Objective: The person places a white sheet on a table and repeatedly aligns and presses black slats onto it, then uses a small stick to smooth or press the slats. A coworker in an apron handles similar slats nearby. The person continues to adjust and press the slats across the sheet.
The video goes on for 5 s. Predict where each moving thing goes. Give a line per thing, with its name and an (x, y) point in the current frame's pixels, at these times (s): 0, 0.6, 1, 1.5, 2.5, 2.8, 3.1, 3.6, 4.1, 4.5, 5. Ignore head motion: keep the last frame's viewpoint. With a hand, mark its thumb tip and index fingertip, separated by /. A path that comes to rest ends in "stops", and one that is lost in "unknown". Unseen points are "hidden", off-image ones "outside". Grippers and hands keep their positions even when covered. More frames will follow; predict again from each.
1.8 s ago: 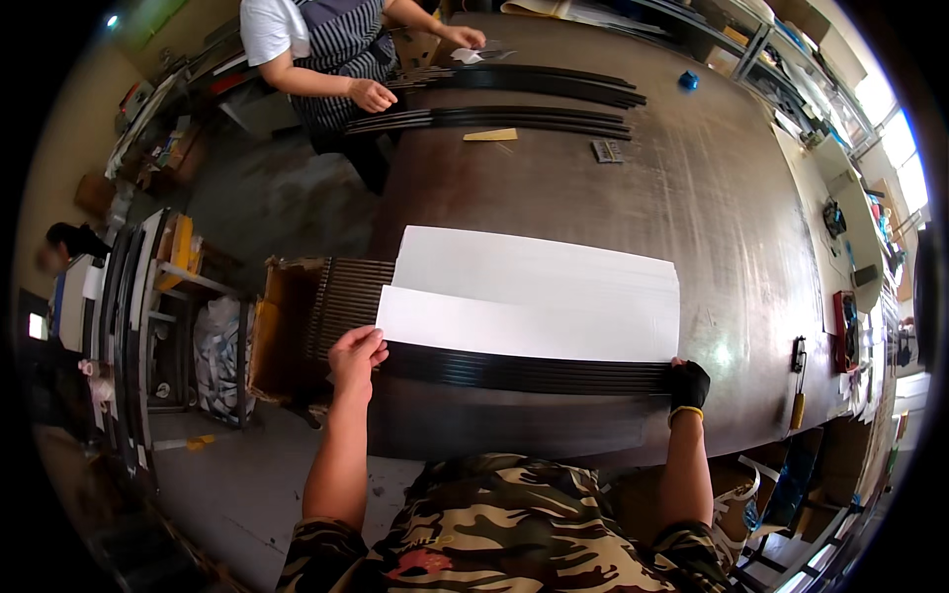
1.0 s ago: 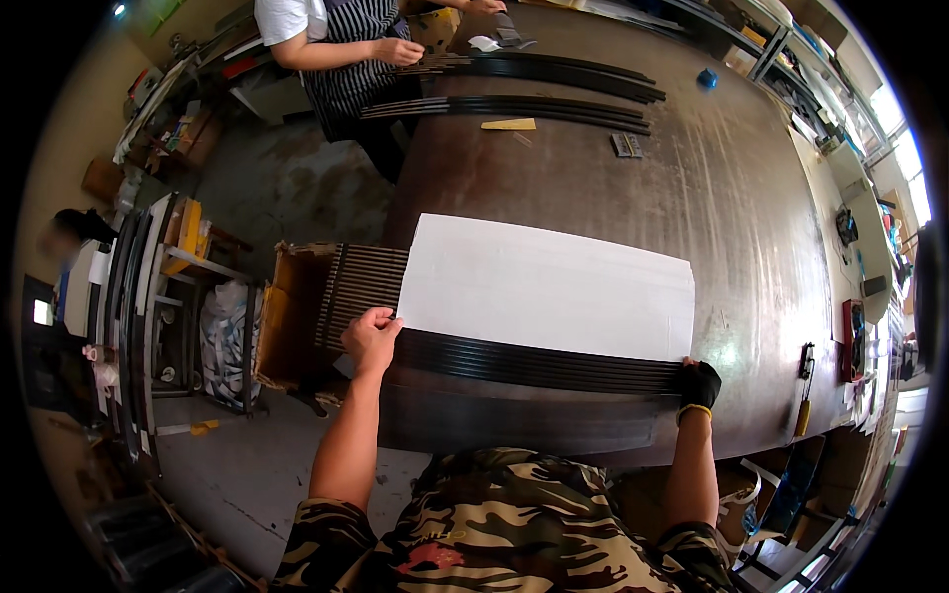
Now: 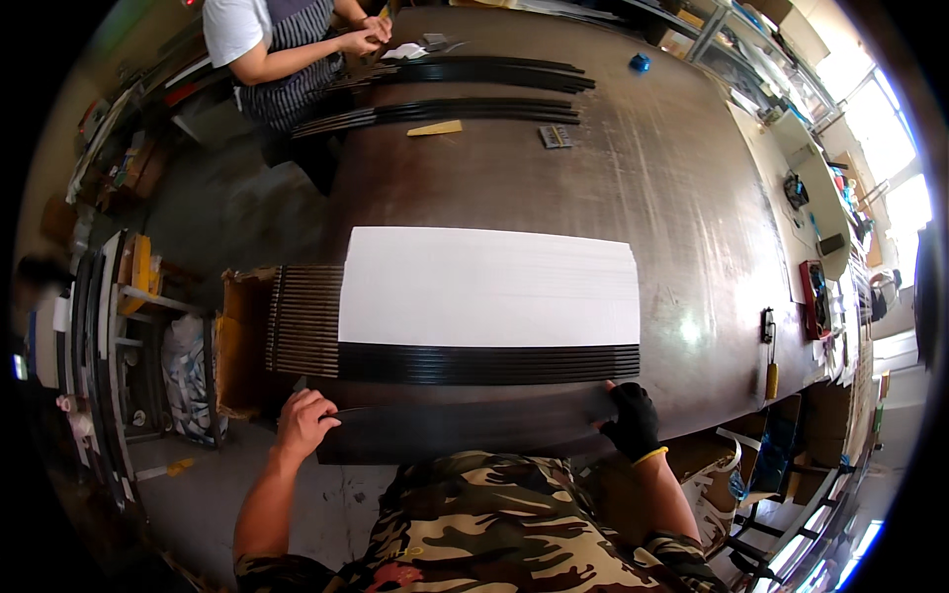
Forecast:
long white-and-black paper strip: (472, 423) (448, 421) (460, 418) (483, 333) (496, 332) (495, 331) (489, 327) (490, 324) (489, 320) (490, 322) (492, 327)
left hand: (337, 423)/(330, 410) (331, 425)/(333, 416) (332, 421)/(332, 416) (293, 352)/(298, 347) (337, 349)/(333, 343) (334, 347)/(331, 340) (337, 346)/(334, 338) (345, 342)/(335, 335) (342, 332)/(331, 323) (346, 338)/(337, 332) (347, 339)/(338, 333)
right hand: (599, 426)/(609, 385) (570, 422)/(566, 391) (595, 419)/(594, 414) (662, 332)/(659, 325) (637, 352)/(638, 348) (636, 354)/(636, 349) (640, 353)/(642, 352) (643, 340)/(645, 349) stops

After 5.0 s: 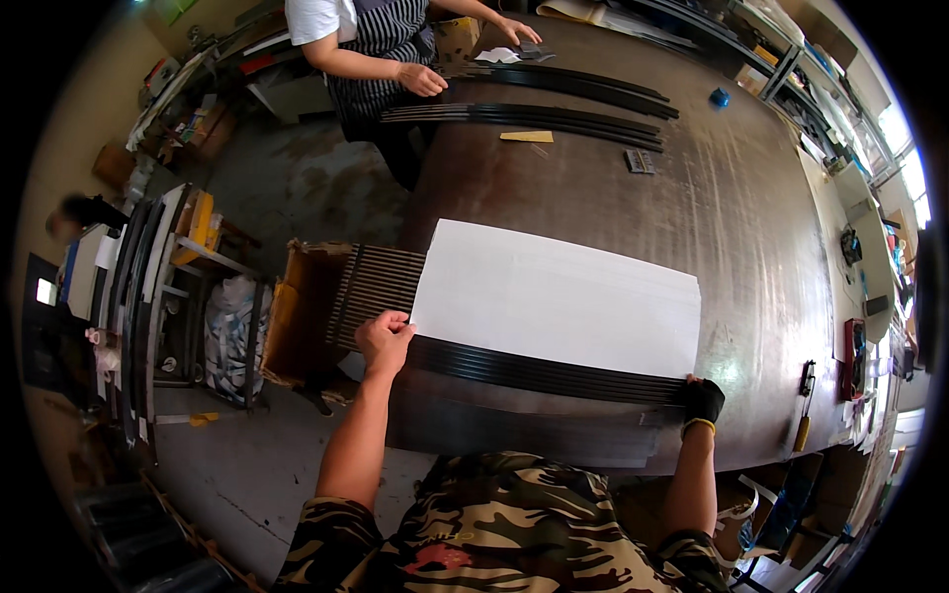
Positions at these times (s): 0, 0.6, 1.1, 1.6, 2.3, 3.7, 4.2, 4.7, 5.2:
long white-and-black paper strip: hidden (514, 425) (519, 429) (532, 415) (568, 345) (550, 341) stops
left hand: (410, 327)/(403, 319) (372, 328)/(355, 321) (390, 405)/(387, 393) (364, 376)/(369, 370) (414, 339)/(411, 324) (405, 332)/(396, 321) (407, 331)/(397, 322) (396, 333)/(383, 322) (393, 420)/(395, 400)
right hand: (690, 375)/(692, 383) (699, 382)/(712, 383) (638, 453)/(652, 415) (692, 427)/(685, 416) (697, 377)/(705, 369) (687, 377)/(691, 385) unknown

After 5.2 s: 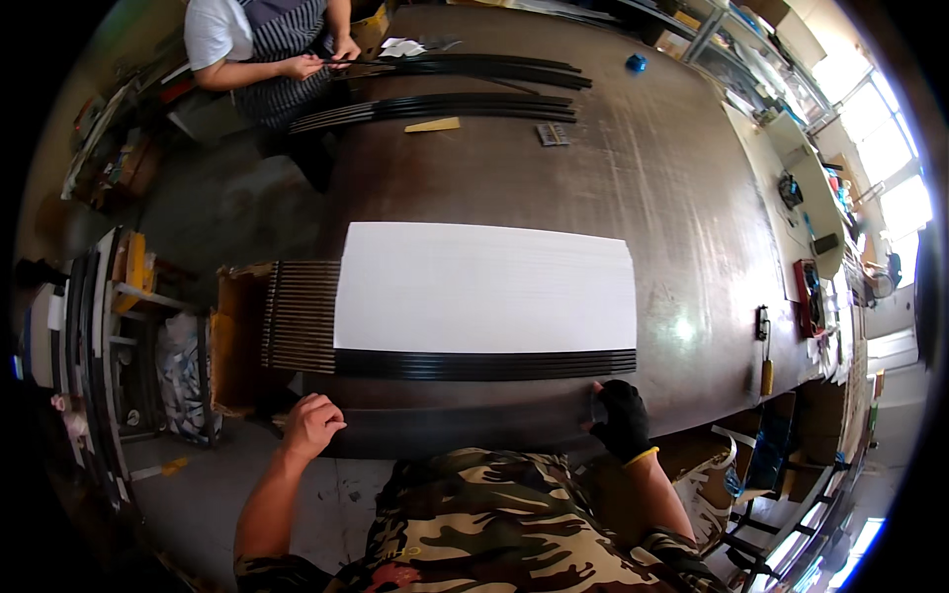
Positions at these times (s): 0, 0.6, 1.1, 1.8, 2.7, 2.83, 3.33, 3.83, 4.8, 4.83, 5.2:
long white-and-black paper strip: (472, 428) (472, 427) (476, 415) (503, 334) (486, 336) stops
left hand: (343, 433)/(341, 413) (344, 426)/(346, 415) (333, 425)/(335, 421) (347, 350)/(346, 337) (331, 356)/(322, 345) (331, 355)/(324, 346) (340, 348)/(329, 341) (342, 347)/(331, 341) (319, 390)/(309, 384) (320, 383)/(309, 378) (362, 433)/(353, 400)
right hand: (588, 428)/(597, 387) (595, 426)/(600, 392) (613, 423)/(605, 413) (649, 344)/(649, 338) (632, 356)/(629, 353) (635, 352)/(635, 356) (637, 345)/(641, 354) (637, 346)/(642, 354) (614, 399)/(621, 387) (618, 397)/(624, 384) (599, 411)/(606, 383)

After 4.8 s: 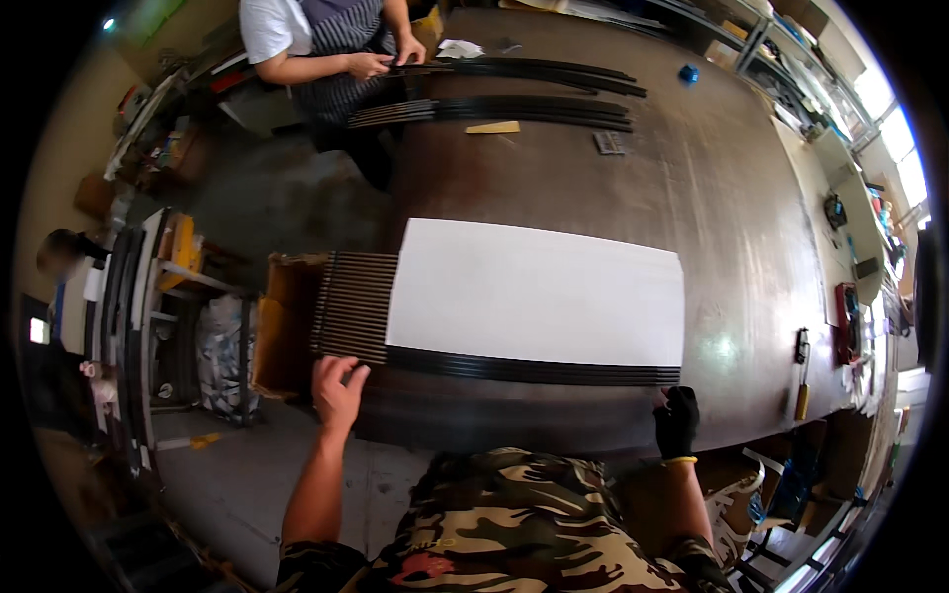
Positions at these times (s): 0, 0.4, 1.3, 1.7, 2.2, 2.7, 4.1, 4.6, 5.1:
long white-and-black paper strip: (507, 421) (507, 421) (521, 414) (546, 315) (553, 343) (533, 344) stops
left hand: (365, 374)/(356, 368) (403, 425)/(397, 392) (373, 416)/(374, 411) (375, 325)/(374, 317) (394, 352)/(387, 339) (372, 349)/(369, 342) (389, 347)/(380, 340) (369, 389)/(355, 371) (377, 415)/(374, 409)
right hand: (657, 406)/(664, 394) (638, 420)/(647, 392) (672, 423)/(664, 416) (702, 344)/(702, 331) (687, 365)/(691, 359) (672, 374)/(672, 368) (677, 362)/(683, 373) (663, 403)/(681, 383) (642, 432)/(650, 405)

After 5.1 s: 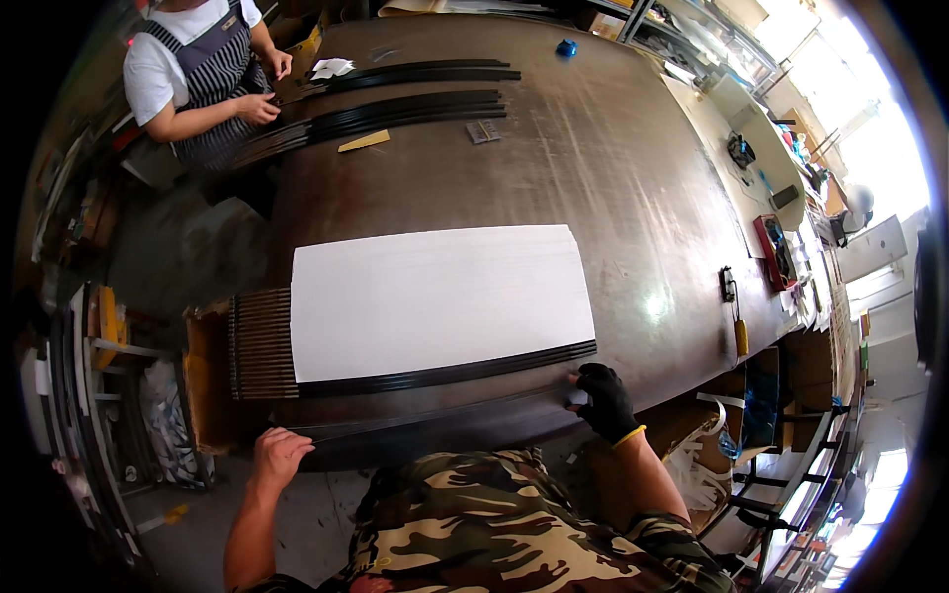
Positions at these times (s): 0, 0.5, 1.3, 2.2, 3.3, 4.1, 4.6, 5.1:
long white-and-black paper strip: (442, 423) (445, 339) (454, 351) (440, 348) stops
left hand: (310, 447)/(305, 442) (273, 383)/(271, 379) (307, 394)/(302, 388) (298, 386)/(292, 377) (309, 382)/(297, 377) (316, 455)/(303, 433) (306, 441)/(298, 436) (302, 468)/(296, 466)
right hand: (575, 409)/(575, 381) (622, 330)/(618, 319) (603, 342)/(603, 339) (602, 342)/(606, 346) (601, 336)/(609, 340) (580, 414)/(579, 376) (580, 412)/(579, 373) (586, 409)/(581, 386)

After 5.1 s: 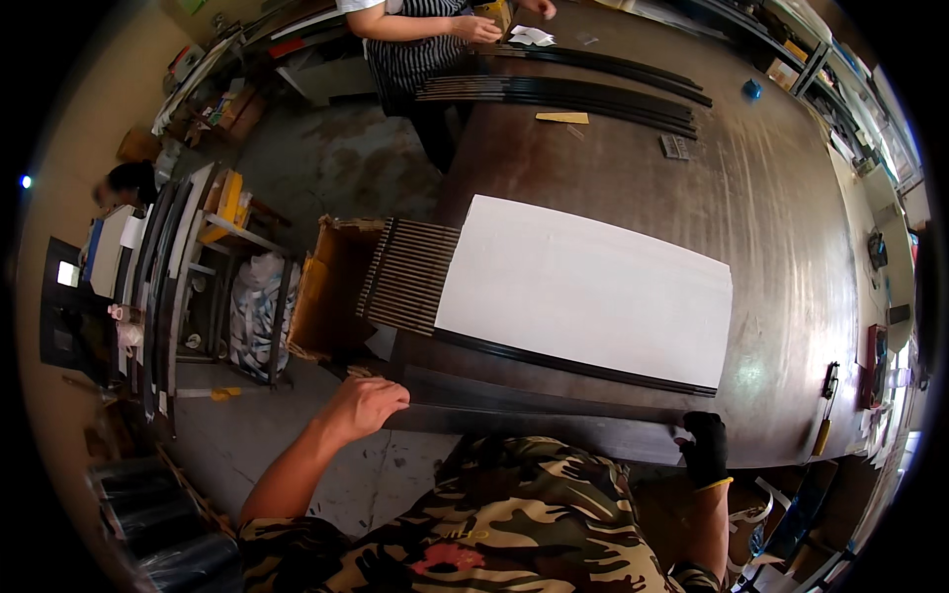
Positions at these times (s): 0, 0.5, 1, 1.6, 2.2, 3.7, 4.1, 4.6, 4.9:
long white-and-black paper strip: (541, 420) (551, 414) (602, 303) (596, 348) (579, 346) stops
left hand: (404, 403)/(400, 399) (408, 382)/(405, 374) (443, 295)/(448, 293) (450, 335)/(434, 322) (423, 331)/(416, 323) (436, 329)/(427, 321) (426, 328)/(410, 322) (419, 412)/(419, 371) (415, 397)/(416, 385)
right hand: (679, 446)/(686, 422) (704, 447)/(700, 437) (745, 359)/(746, 347) (721, 386)/(724, 382) (706, 403)/(707, 391) (713, 388)/(715, 394) (714, 389)/(718, 394) (671, 450)/(685, 421) (674, 446)/(691, 415)

